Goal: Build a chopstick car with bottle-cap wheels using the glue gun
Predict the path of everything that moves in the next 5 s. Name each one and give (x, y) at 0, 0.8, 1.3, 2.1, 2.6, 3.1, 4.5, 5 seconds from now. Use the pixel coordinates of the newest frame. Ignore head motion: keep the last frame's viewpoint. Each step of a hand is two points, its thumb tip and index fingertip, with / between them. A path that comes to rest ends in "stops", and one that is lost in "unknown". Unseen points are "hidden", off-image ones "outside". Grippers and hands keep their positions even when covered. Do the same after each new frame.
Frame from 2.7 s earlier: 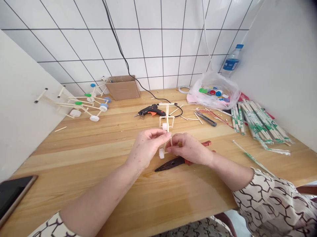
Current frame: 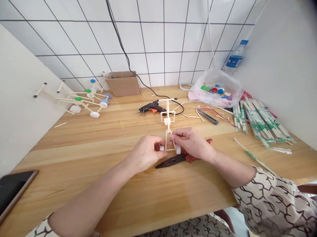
left hand: (167, 153)/(165, 154) (164, 156)/(165, 152) (164, 158)/(168, 145) (163, 157)/(167, 141) (163, 157)/(164, 149) (164, 156)/(166, 151) (164, 156)/(170, 147) (164, 155)/(170, 146)

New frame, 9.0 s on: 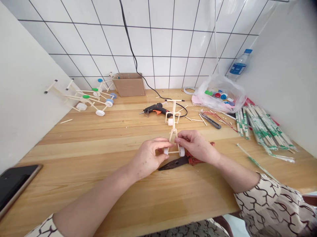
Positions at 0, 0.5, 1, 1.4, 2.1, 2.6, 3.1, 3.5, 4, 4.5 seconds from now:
left hand: (167, 154)/(176, 148) (168, 153)/(177, 147) (168, 154)/(176, 146) (168, 153)/(176, 145) (168, 153)/(176, 145) (168, 152)/(175, 147) (170, 152)/(174, 147) (171, 149)/(176, 147) (169, 153)/(172, 145) (170, 153)/(173, 145)

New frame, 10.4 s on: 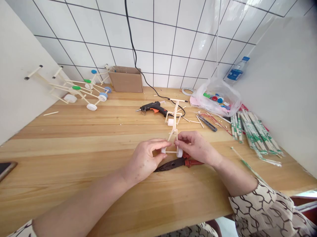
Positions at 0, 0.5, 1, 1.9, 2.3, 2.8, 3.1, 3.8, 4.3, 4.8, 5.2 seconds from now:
right hand: (176, 142)/(180, 148) (176, 143)/(180, 148) (174, 143)/(179, 149) (174, 143)/(178, 149) (175, 143)/(180, 150) (175, 144)/(178, 149) (183, 151)/(183, 145) (194, 166)/(189, 160) (187, 150)/(184, 145) (174, 143)/(173, 146) (175, 142)/(176, 147)

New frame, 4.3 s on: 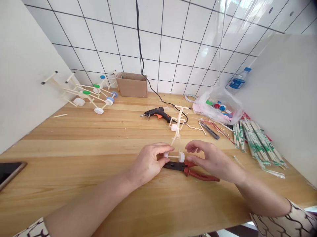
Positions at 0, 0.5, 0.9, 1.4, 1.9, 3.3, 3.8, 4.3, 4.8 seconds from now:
right hand: (189, 158)/(186, 152) (178, 150)/(176, 153) (178, 149)/(179, 154) stops

